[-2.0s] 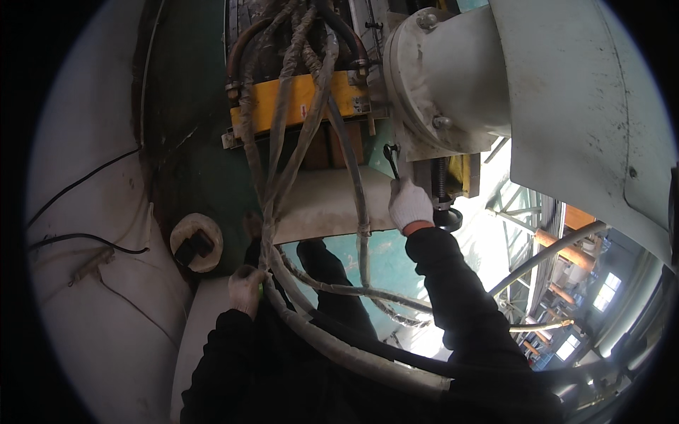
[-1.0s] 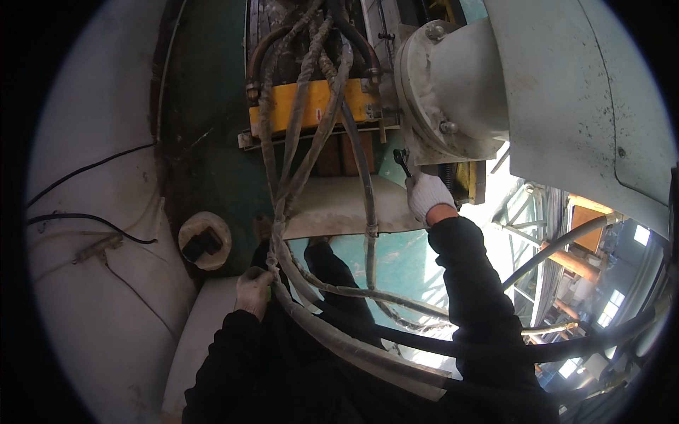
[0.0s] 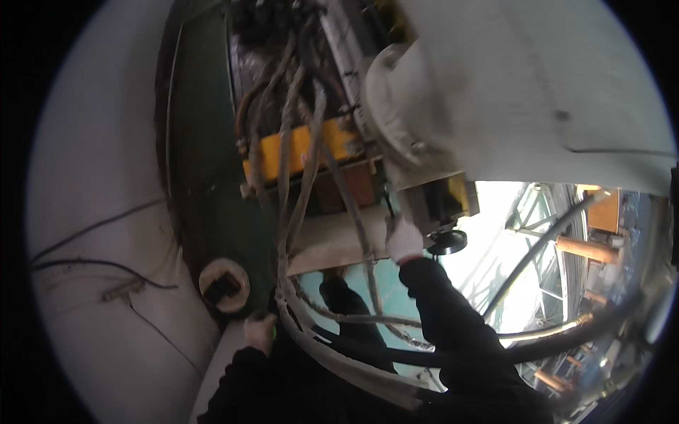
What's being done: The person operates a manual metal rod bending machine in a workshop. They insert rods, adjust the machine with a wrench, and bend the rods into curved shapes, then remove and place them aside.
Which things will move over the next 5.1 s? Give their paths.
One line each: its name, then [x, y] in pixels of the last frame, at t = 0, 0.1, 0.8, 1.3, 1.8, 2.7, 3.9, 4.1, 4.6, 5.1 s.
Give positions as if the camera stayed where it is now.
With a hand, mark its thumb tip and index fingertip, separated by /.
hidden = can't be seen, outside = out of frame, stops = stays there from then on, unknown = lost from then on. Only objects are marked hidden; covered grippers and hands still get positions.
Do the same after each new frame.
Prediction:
tape measure: [272, 332] [272, 332] hidden hidden hidden hidden [574, 266] [588, 231] [599, 157] [602, 109]
left hand: [274, 321]/[273, 317] [273, 323]/[273, 318] [251, 292]/[252, 295] [282, 320]/[280, 320] [328, 355]/[323, 351] [469, 365]/[469, 359] [577, 274]/[573, 265] [575, 251]/[568, 248] [580, 219]/[573, 223] [602, 178]/[602, 181]

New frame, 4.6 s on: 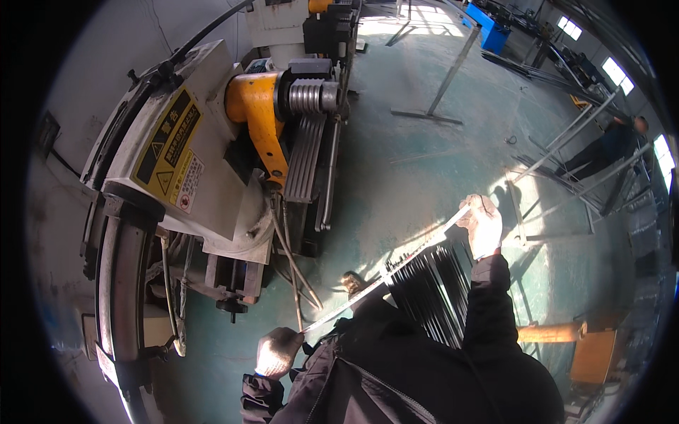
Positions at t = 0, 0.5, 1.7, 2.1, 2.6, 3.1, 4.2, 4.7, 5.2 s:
tape measure: [382, 279] [379, 202] [372, 55] [361, 41] [357, 35] [348, 49] [319, 106] [315, 110] [314, 111]
left hand: [303, 341]/[296, 340] [300, 289]/[296, 291] [361, 102]/[358, 104] [363, 75]/[358, 75] [360, 67]/[357, 69] [357, 65]/[356, 67] [334, 128]/[327, 137] stops
right hand: [477, 199]/[470, 198] [450, 118]/[441, 120] [380, 15]/[376, 16] [360, 14]/[357, 14] [357, 11]/[354, 11] [354, 18]/[352, 18] [350, 10]/[349, 13] [344, 8]/[342, 12] [343, 8]/[341, 12]

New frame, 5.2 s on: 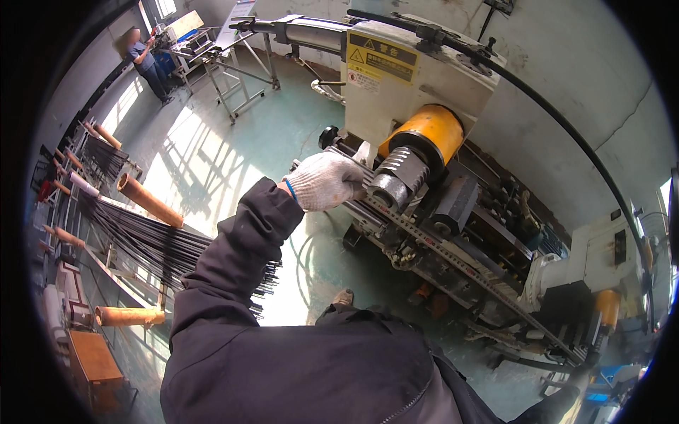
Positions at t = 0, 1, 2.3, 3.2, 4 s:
tape measure: [451, 254] [430, 319] [484, 29] hidden hidden
left hand: [360, 193]/[357, 185] [408, 308]/[403, 308] [306, 257]/[314, 261] [264, 317]/[270, 316] [255, 388]/[258, 387]
right hand: [595, 354]/[592, 352] [474, 331]/[478, 317] [468, 30]/[480, 34] unknown

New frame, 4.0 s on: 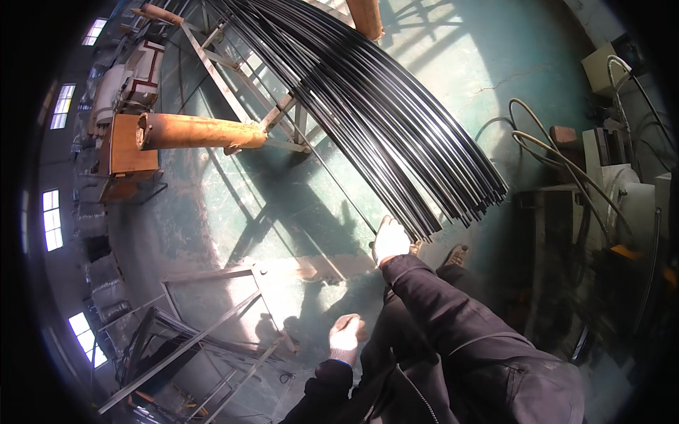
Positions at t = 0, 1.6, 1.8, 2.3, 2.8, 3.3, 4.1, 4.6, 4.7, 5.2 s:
bunch of long dark metal rods: hidden [302, 100] [304, 98] [356, 166] [424, 301] outside [587, 378] [589, 390] [589, 391] [578, 410]
left hand: [354, 318]/[357, 316] [353, 289]/[357, 286] [356, 283]/[359, 282] [350, 159]/[359, 169] [389, 215]/[392, 227] outside/[585, 410] [616, 366]/[613, 369] [619, 362]/[617, 365] [617, 359]/[615, 362] [623, 347]/[616, 354]
right hand: [379, 233]/[388, 221] [389, 197]/[391, 194] [386, 203]/[390, 204] [515, 376]/[517, 372] [477, 394]/[483, 393] outside outside outside outside outside

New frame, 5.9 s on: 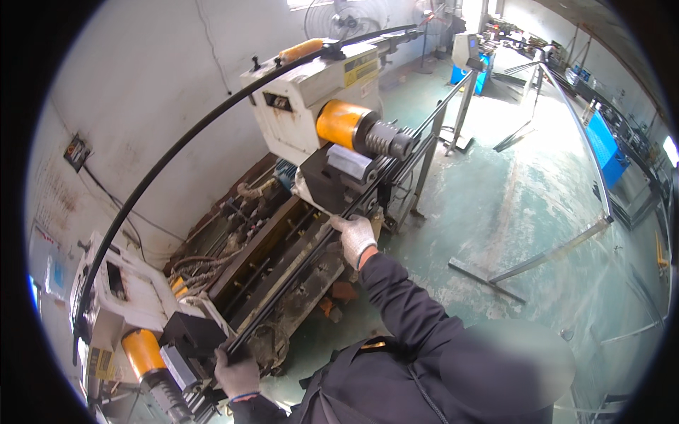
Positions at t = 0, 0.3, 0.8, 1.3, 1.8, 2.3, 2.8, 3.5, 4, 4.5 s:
bunch of long dark metal rods: [308, 261] [304, 261] [313, 250] [311, 251] [314, 246] [304, 263] [282, 299] [276, 300] [276, 308] [304, 273]
left hand: [215, 350]/[222, 344] [219, 345]/[226, 339] [235, 335]/[246, 329] [217, 356]/[224, 351] [219, 351]/[229, 347] [218, 351]/[225, 344] [254, 354]/[256, 349] [256, 336]/[245, 338] [252, 345]/[246, 341] [255, 346]/[240, 335]
right hand: [333, 214]/[332, 219] [325, 222]/[328, 229] [328, 220]/[324, 231] [330, 216]/[334, 230] [336, 208]/[339, 222] [324, 223]/[328, 237] [336, 209]/[337, 224] [338, 207]/[337, 216] [335, 209]/[333, 224] [334, 216]/[333, 226]

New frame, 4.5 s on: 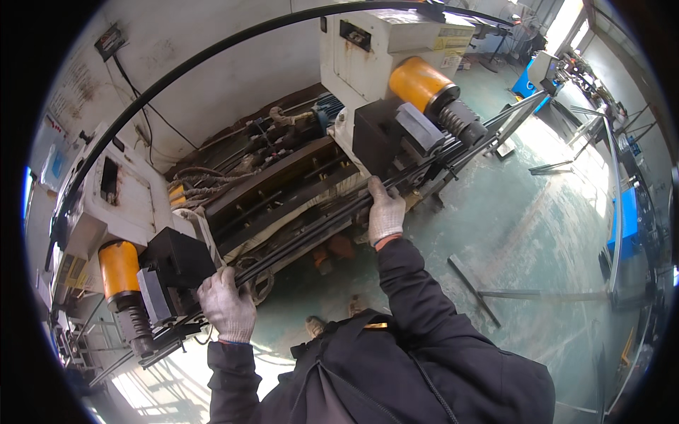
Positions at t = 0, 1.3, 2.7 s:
bunch of long dark metal rods: [324, 225] [310, 234] [330, 206]
left hand: [243, 287]/[231, 272] [254, 276]/[243, 272] [235, 280]/[228, 267]
right hand: [376, 176]/[370, 185] [300, 210]/[316, 213] [297, 216]/[300, 213]

